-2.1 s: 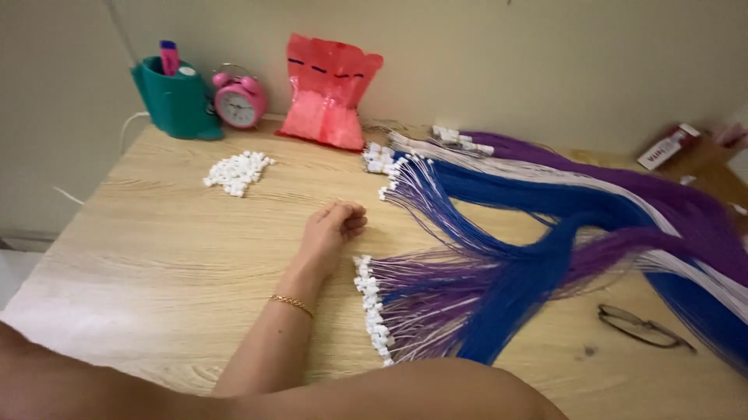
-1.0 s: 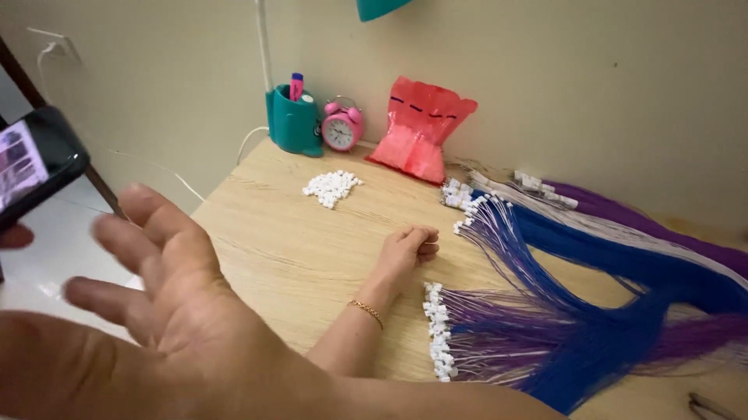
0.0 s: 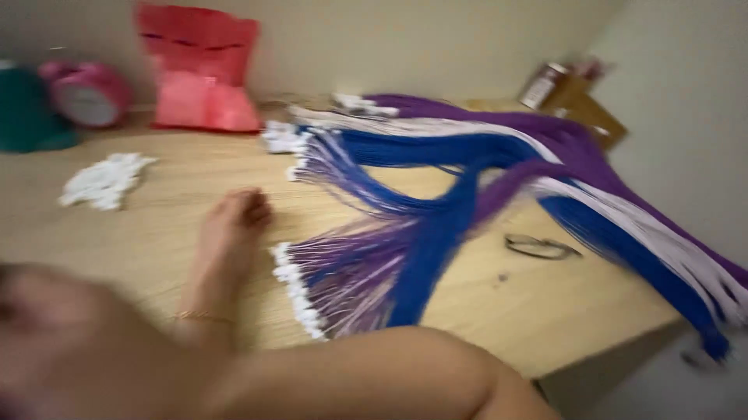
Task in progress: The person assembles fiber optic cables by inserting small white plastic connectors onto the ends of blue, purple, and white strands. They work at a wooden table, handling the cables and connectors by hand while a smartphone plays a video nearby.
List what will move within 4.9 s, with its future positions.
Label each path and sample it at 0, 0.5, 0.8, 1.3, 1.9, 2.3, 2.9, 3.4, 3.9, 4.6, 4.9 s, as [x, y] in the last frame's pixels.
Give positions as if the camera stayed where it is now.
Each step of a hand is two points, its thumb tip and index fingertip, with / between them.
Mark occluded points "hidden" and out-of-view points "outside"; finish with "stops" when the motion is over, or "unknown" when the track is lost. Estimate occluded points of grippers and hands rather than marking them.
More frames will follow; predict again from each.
black smartphone: [359, 359] [547, 335] [552, 315] [552, 329] [546, 334] stops
left hand: [259, 201]/[260, 194] [295, 192]/[299, 189] [300, 190]/[302, 188] [307, 193]/[309, 190] [312, 196]/[316, 191] [310, 197]/[314, 192] [310, 197]/[314, 193] [315, 196]/[318, 194] stops
right hand: [17, 399]/outside [563, 290]/[547, 290] [569, 276]/[558, 280] [561, 286]/[561, 270] [553, 291]/[560, 284] [568, 344]/[575, 283] [564, 316]/[575, 276] [558, 360]/[568, 287] [562, 334]/[571, 278] [566, 326]/[572, 276] [561, 346]/[571, 280]

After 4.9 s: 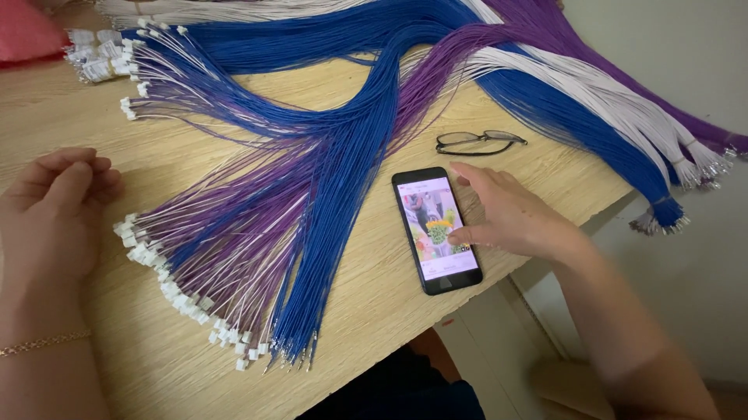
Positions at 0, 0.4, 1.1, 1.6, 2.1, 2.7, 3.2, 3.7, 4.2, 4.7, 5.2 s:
right hand: [450, 243]/[451, 165] [450, 237]/[450, 164] [452, 239]/[451, 165] [436, 204]/[456, 140] [434, 202]/[460, 133] [443, 203]/[475, 126] [449, 249]/[447, 159] [439, 245]/[442, 158] [440, 201]/[454, 137] [430, 215]/[450, 132] [436, 196]/[449, 139]

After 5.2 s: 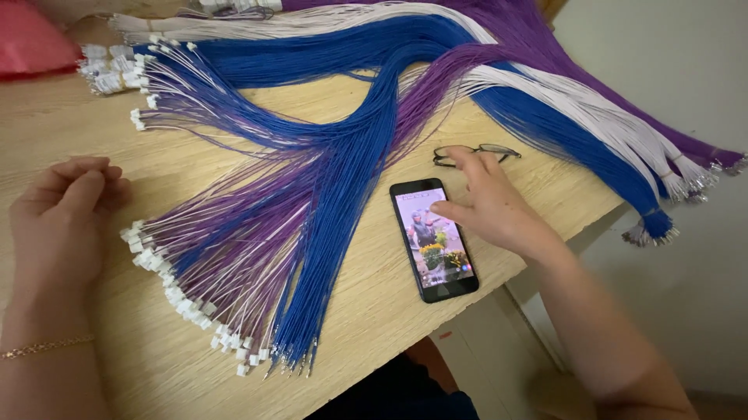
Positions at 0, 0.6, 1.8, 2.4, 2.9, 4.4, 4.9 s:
right hand: [434, 205]/[446, 151] [399, 197]/[413, 137] [402, 190]/[417, 130] [431, 236]/[430, 156] [430, 218]/[443, 146] [440, 222]/[451, 152] [440, 250]/[445, 168]

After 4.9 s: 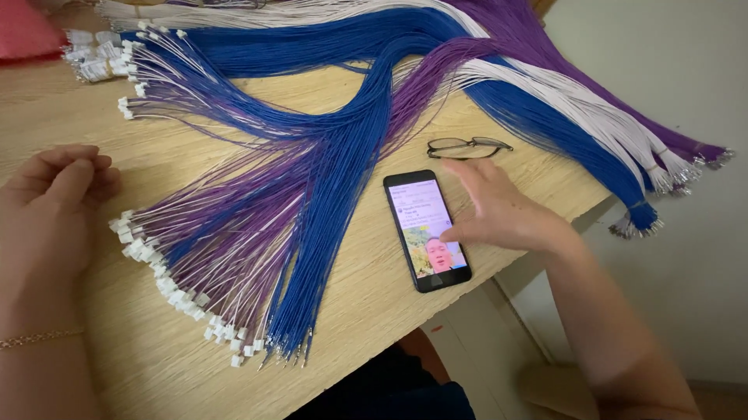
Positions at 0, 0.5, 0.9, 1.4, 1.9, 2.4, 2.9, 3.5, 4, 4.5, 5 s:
right hand: [434, 242]/[440, 161] [432, 209]/[448, 144] [439, 207]/[453, 143] [434, 212]/[445, 148] [434, 212]/[455, 140] [436, 224]/[445, 145] [427, 211]/[443, 142] [439, 253]/[437, 167] [428, 211]/[444, 151] [435, 217]/[448, 150] [396, 249]/[440, 172]

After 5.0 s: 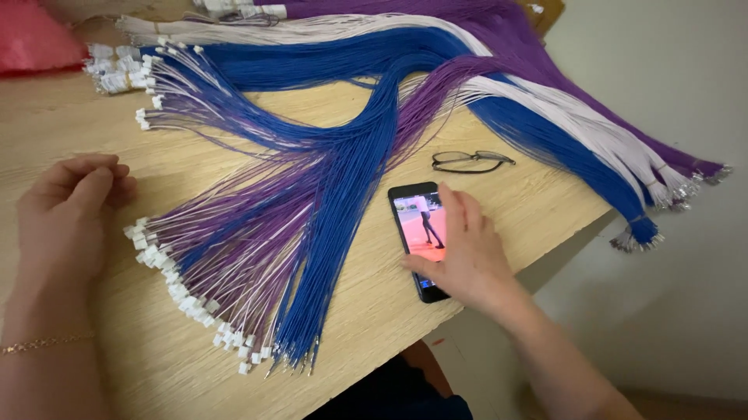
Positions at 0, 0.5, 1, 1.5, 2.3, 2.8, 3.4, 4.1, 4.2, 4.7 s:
black smartphone: [423, 237] [453, 208] [464, 197] stops
black-framed eyeglasses: [472, 161] [472, 161] [472, 161] [464, 129] [316, 138] outside outside outside outside outside
left hand: [106, 173]/[115, 166] [104, 172]/[113, 165] [104, 171]/[114, 163] [103, 171]/[116, 163] [246, 218]/[196, 121] outside outside outside outside [60, 216]/[68, 189]
right hand: [401, 259]/[444, 185] [434, 217]/[464, 160] [453, 179]/[484, 131] [487, 138]/[491, 135] [346, 143]/[326, 122] [190, 190]/[163, 156] [290, 204]/[266, 169] [274, 217]/[252, 179] [276, 219]/[254, 181] [218, 182]/[214, 176]

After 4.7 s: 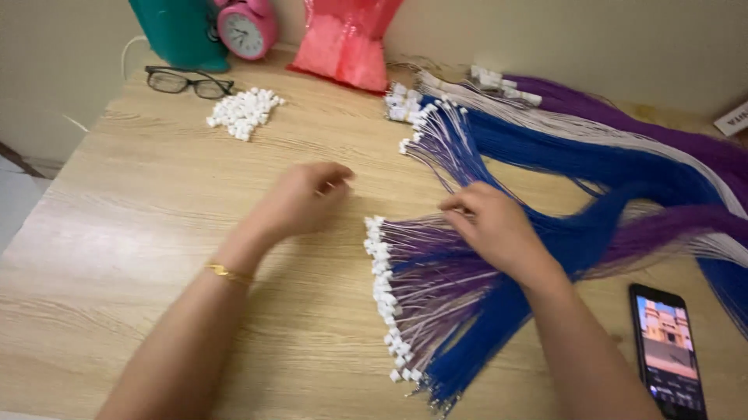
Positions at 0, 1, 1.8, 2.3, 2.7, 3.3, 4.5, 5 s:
small bunch of blue wires: [427, 260] [430, 251] [453, 209] [434, 246] [458, 206] [446, 179] [454, 174] [459, 169]
single thin wire strand: hidden hidden hidden hidden hidden hidden [420, 216] [443, 198]
left hand: [339, 189]/[348, 173] [397, 183]/[409, 188] [413, 199]/[416, 191] [393, 174]/[403, 171] [394, 184]/[399, 179] [390, 214]/[385, 218] [420, 220]/[411, 210] [429, 193]/[427, 193]
right hand: [444, 216]/[442, 210] [418, 258]/[421, 254] [430, 213]/[432, 214] [424, 267]/[427, 255] [440, 218]/[439, 220] [428, 186]/[430, 187] [433, 179]/[435, 183] [444, 170]/[445, 181]

